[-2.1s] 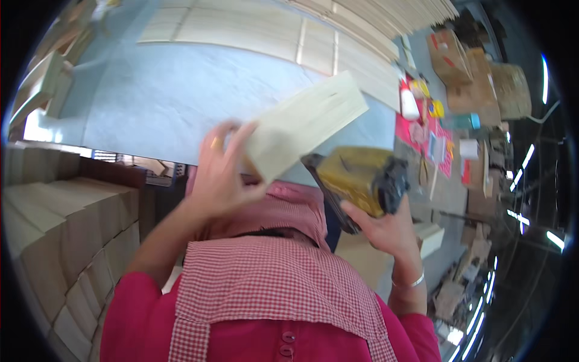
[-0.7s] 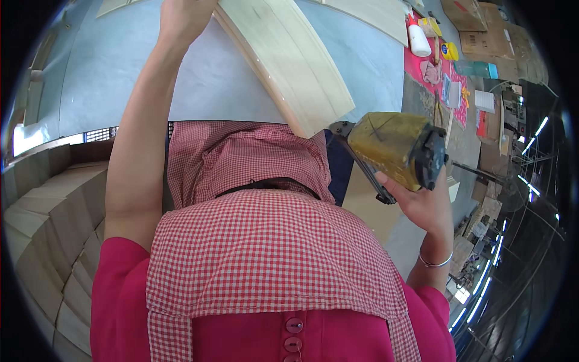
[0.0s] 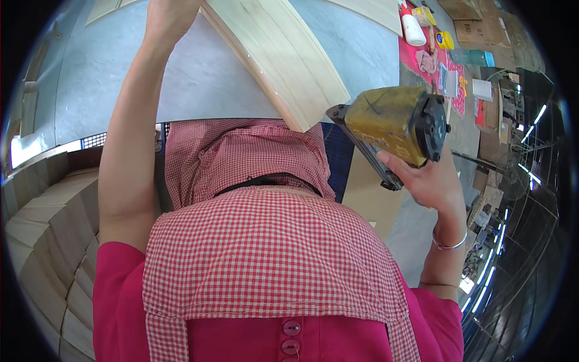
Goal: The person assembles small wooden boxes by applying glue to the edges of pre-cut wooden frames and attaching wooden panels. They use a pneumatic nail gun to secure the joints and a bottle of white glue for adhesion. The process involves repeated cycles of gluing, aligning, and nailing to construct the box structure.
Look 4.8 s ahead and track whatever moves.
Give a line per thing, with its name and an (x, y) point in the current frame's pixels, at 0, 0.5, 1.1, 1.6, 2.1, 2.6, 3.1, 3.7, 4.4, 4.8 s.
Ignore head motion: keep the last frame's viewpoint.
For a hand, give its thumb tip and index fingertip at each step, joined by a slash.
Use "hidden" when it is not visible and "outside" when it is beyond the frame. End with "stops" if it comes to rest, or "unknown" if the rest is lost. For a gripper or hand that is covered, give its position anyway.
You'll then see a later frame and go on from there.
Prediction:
assembled wooden box: (276, 59) (273, 42) (267, 55) (267, 61) (286, 59) (269, 60) (260, 58) (244, 50) (195, 48) (134, 66)
yellow pneumatic nail gun: (394, 127) (429, 129) (420, 95) (403, 99) (393, 94) (326, 112) (297, 115) (250, 68) (456, 73) (409, 87)
left hand: outside (283, 69)/(324, 22) (307, 78)/(291, 30) (222, 94)/(223, 29) (252, 91)/(248, 31) (229, 111)/(234, 50) (234, 108)/(233, 49) (240, 109)/(198, 39) (129, 119)/(145, 104) (125, 135)/(137, 130)
right hand: (381, 160)/(392, 139) (409, 149)/(418, 130) (400, 117)/(404, 111) (386, 125)/(392, 110) (377, 123)/(383, 109) (327, 149)/(335, 120) (307, 154)/(320, 122) (287, 111)/(297, 78) (437, 90)/(446, 84) (406, 103)/(422, 92)

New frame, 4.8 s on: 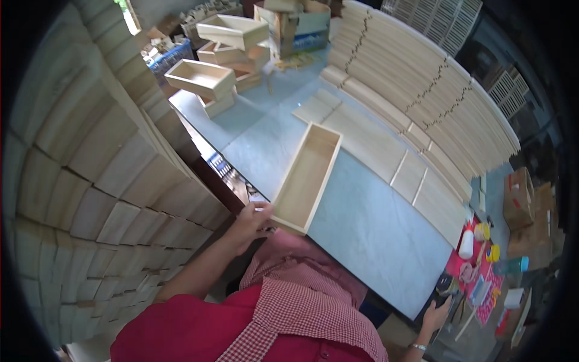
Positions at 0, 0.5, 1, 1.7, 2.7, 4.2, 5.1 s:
assembled wooden box: (306, 178) (234, 75) (191, 57) (194, 69) stops
grooved wooden strip for a box frame: (375, 165) (375, 165) (375, 165) (379, 169) (398, 169) (380, 220) (381, 221)
left hand: (268, 205)/(270, 208) (225, 126)/(233, 111) (179, 76)/(182, 76) (268, 96)/(258, 86) (300, 141)/(301, 143) (333, 225)/(351, 178) (333, 222)/(354, 181)
right hand: (435, 303)/(453, 297) (435, 298)/(444, 298) (434, 298)/(447, 298) (435, 242)/(440, 230) (457, 241)/(461, 238) (369, 238)/(376, 234) (333, 224)/(344, 218)

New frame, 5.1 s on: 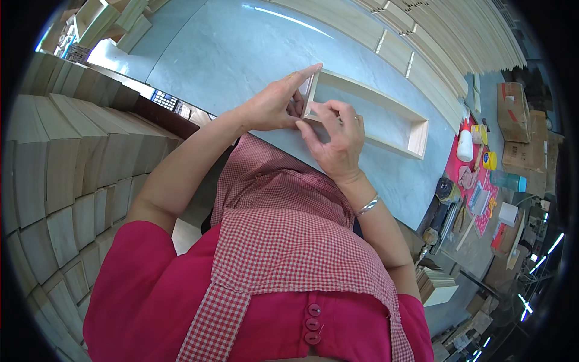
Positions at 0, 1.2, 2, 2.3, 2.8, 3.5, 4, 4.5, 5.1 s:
yellow pneumatic nail gun: (445, 199) (466, 205) (412, 227) (412, 225) (406, 225) (404, 223) (474, 223) (466, 202) (462, 202)
grooved wooden strip for a box frame: (365, 113) (392, 106) (415, 115) (414, 116) (407, 104) (400, 108) (369, 105) (351, 103) (351, 103)
white glue bottle with red nozzle: (465, 145) (465, 145) (465, 145) (465, 145) (465, 145) (465, 145) (465, 145) (465, 145) (479, 144)
left hand: (302, 121)/(320, 65) (345, 131)/(323, 69) (364, 146)/(344, 71) (362, 146)/(346, 74) (370, 127)/(331, 63) (367, 126)/(332, 69) (310, 107)/(303, 50) (258, 94)/(267, 61) (346, 138)/(341, 129)
right hand: (302, 125)/(315, 115) (446, 210)/(451, 212) (364, 219)/(367, 208) (363, 226)/(367, 207) (361, 218)/(365, 210) (357, 217)/(364, 207) (441, 214)/(455, 213) (448, 209)/(462, 207) (474, 141)/(483, 152)

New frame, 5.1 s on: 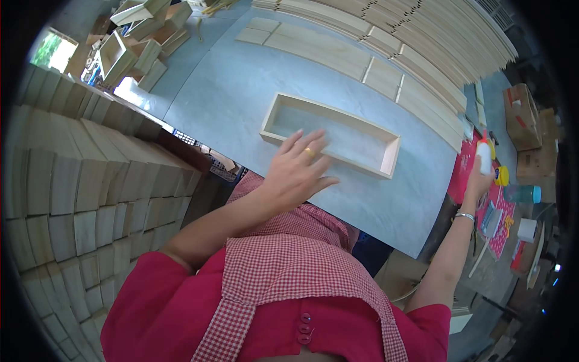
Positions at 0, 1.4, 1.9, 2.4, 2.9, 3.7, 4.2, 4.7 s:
white glue bottle with red nozzle: (484, 157) (311, 126) (325, 103) (354, 112) (415, 162) (428, 214) (334, 155) (348, 162)
left hand: (328, 168)/(323, 160) (346, 197)/(352, 175) (346, 198)/(355, 172) (345, 195)/(360, 167) (341, 193)/(356, 165) unknown
right hand: (478, 155)/(491, 166) (323, 132)/(347, 108) (329, 107)/(356, 89) (358, 114)/(385, 101) (416, 162)/(440, 157) (429, 214)/(452, 209) (334, 158)/(365, 143) (347, 163)/(376, 149)

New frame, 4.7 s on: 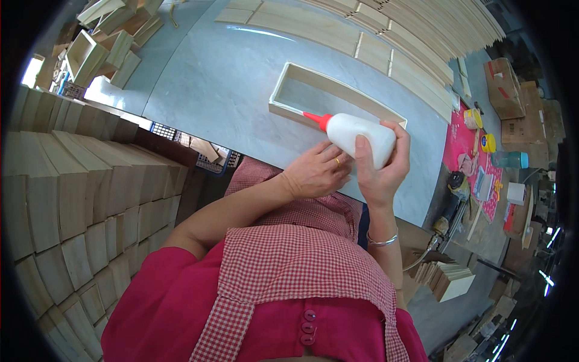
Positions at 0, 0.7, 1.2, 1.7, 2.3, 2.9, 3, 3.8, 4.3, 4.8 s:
grooved wooden strip for a box frame: (338, 107) (338, 107) (338, 107) (338, 107) (338, 107) (338, 107) (338, 107) (342, 131) (331, 122) (325, 122)
white glue bottle with red nozzle: (358, 138) (423, 192) (454, 157) (457, 127) stops
flat rectangular wooden panel: (458, 287) (458, 287) (458, 287) (458, 287) (462, 288) (490, 257) (491, 214) (353, 104) (340, 105) (339, 106)
left hand: (344, 180)/(346, 167) (341, 176)/(348, 161) (337, 176)/(343, 160) (322, 162)/(325, 163) (319, 149)/(309, 149) (355, 176)/(365, 165) (389, 172)/(392, 149) (292, 85)/(304, 87) (271, 109)/(265, 96) (268, 104)/(264, 98)
right hand: (358, 139)/(384, 123) (428, 193)/(446, 188) (453, 163)/(466, 171) (464, 134)/(471, 138) (451, 282)/(442, 298) (475, 265)/(482, 276) (477, 244)/(487, 243) (393, 163)/(415, 117) (387, 154)/(400, 108) (379, 151)/(390, 110)

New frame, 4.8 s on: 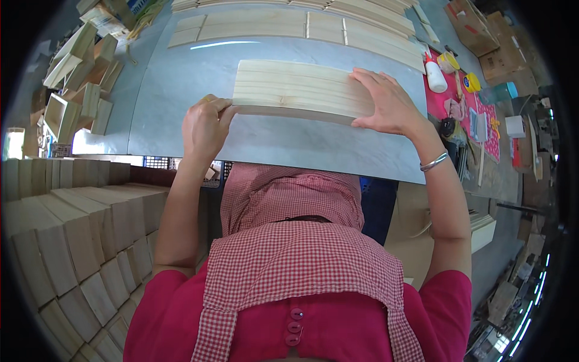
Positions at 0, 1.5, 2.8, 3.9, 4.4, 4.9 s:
grooved wooden strip for a box frame: (299, 109) (286, 111) (302, 113) stops
flat rectangular wooden panel: (300, 88) (334, 93) (302, 92) (300, 91) (308, 92) (313, 95)
left hand: (235, 107)/(230, 103) (258, 120)/(242, 108) (361, 123)/(358, 102) (365, 124)/(360, 98) (366, 126)/(354, 100) (367, 119)/(356, 98)
right hand: (358, 120)/(355, 76) (382, 112)/(384, 110) (377, 93)/(378, 85) (381, 125)/(386, 129) (423, 135)/(438, 125) (448, 157)/(464, 153)

